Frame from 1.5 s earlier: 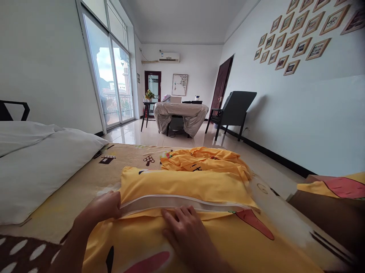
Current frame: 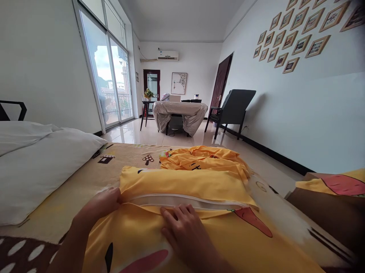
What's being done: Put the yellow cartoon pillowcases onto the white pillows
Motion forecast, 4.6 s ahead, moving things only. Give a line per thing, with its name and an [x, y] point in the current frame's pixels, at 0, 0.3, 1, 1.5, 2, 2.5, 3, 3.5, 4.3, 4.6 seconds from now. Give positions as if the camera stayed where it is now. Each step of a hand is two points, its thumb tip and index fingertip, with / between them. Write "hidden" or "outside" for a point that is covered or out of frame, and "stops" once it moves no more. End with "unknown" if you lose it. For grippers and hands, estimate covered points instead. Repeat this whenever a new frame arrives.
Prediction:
yellow cartoon pillowcase with zipper: [182, 220] [182, 220] [186, 220] [181, 224] [173, 239] [176, 239] [180, 239] stops
left hand: [117, 204]/[117, 208] [118, 203]/[115, 207] [119, 207]/[111, 209] [121, 207]/[114, 214] [118, 205]/[112, 213] [116, 207]/[109, 212] [118, 209]/[114, 213] [115, 210]/[112, 211] [116, 207]/[108, 212] [117, 206]/[108, 212]
right hand: [163, 229]/[159, 211] [162, 229]/[159, 210] [161, 228]/[154, 212] [147, 225]/[150, 224] [123, 209]/[122, 208] [120, 207]/[121, 207] [121, 208]/[122, 208] stops

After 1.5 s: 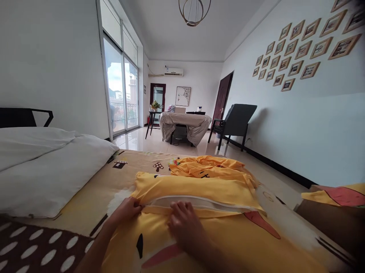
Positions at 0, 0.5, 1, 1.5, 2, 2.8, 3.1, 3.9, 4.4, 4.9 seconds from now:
yellow cartoon pillowcase with zipper: [197, 224] [191, 236] [194, 237] [196, 237] stops
left hand: [140, 208]/[135, 213] [139, 205]/[134, 212] [139, 206]/[132, 211] [140, 208]/[136, 211] [138, 208]/[135, 210] [140, 205]/[132, 210] [140, 205]/[132, 210] [139, 202]/[139, 206] [138, 203]/[138, 210] [138, 204]/[137, 209]
right hand: [168, 222]/[170, 222] [144, 208]/[142, 207] [142, 206]/[141, 207] [142, 207]/[142, 208] [142, 207]/[142, 210] [141, 207]/[141, 209] [141, 209]/[141, 209] [142, 203]/[142, 207] stops

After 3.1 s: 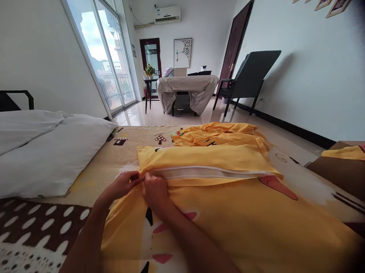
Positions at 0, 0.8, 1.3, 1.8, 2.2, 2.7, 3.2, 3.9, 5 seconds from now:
left hand: [143, 180]/[136, 185] [140, 177]/[142, 180] [141, 179]/[141, 185] [140, 179]/[140, 184] [140, 178]/[139, 183] [138, 178]/[138, 183] [149, 175]/[151, 178] [148, 175]/[149, 179] [155, 173]/[155, 177]
right hand: [145, 182]/[146, 182] [145, 178]/[145, 181] [147, 179]/[146, 182] [147, 180]/[147, 182] [153, 177]/[152, 178] [159, 176]/[157, 177] [154, 175]/[155, 177] [158, 175]/[156, 177] [164, 170]/[166, 172]

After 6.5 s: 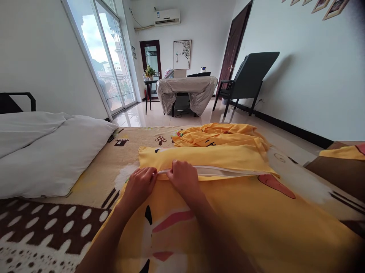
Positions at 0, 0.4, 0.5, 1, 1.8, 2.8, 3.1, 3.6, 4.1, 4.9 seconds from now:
yellow cartoon pillowcase with zipper: [204, 205] [203, 207] [204, 207] [203, 207] [204, 207] [233, 207] [235, 204] [222, 196] [215, 195] [213, 196]
left hand: [156, 174]/[155, 177] [156, 173]/[155, 176] [155, 174]/[155, 176] [155, 173]/[155, 176] [155, 174]/[156, 177] [223, 170]/[225, 174] [228, 173]/[227, 177] [227, 181]/[225, 179] [236, 181]/[234, 188] [228, 179]/[227, 186]
right hand: [172, 169]/[172, 171] [171, 172]/[170, 172] [173, 173]/[172, 173] [185, 169]/[185, 173] [205, 171]/[204, 175] [240, 179]/[236, 180] [256, 177]/[256, 184] [250, 178]/[254, 183] [247, 181]/[251, 188] [251, 182]/[250, 185]

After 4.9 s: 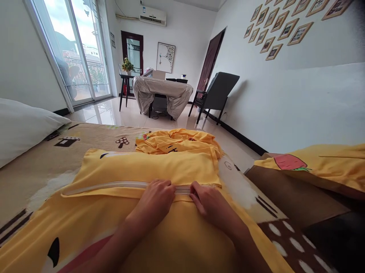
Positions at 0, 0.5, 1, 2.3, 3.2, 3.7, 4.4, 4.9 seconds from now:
left hand: [172, 192]/[171, 199] [171, 187]/[173, 193] [163, 185]/[165, 192] [163, 191]/[165, 197] [162, 191]/[166, 197] [162, 192]/[165, 198] [162, 192]/[165, 199] [165, 190]/[165, 197]
right hand: [193, 194]/[192, 197] [179, 192]/[176, 196] [174, 194]/[168, 193] [172, 193]/[169, 195] [171, 192]/[169, 194] [172, 193]/[169, 194] [171, 193]/[169, 197] [173, 191]/[169, 194]

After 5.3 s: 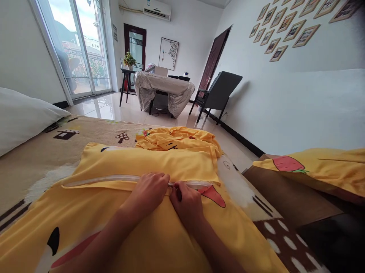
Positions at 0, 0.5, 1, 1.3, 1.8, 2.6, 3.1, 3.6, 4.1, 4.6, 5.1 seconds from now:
yellow cartoon pillowcase with zipper: [149, 209] [151, 208] [151, 207] [150, 207] [149, 207] [147, 206] [150, 206] [149, 200] [144, 199] stops
left hand: [165, 183]/[165, 189] [166, 183]/[164, 188] [162, 185]/[163, 189] [165, 185]/[163, 189] [165, 185]/[163, 190] [165, 185]/[162, 191] [185, 196]/[186, 202] [204, 185]/[204, 185] [212, 194]/[212, 196] [207, 197]/[210, 193] [202, 195]/[204, 201]
right hand: [176, 186]/[173, 191] [185, 185]/[183, 191] [181, 184]/[183, 189] [193, 185]/[195, 191] [200, 185]/[202, 191] [208, 187]/[209, 191] [211, 189]/[210, 193] [212, 187]/[208, 189] [216, 181]/[215, 186] [215, 185]/[212, 192] [209, 185]/[208, 193]

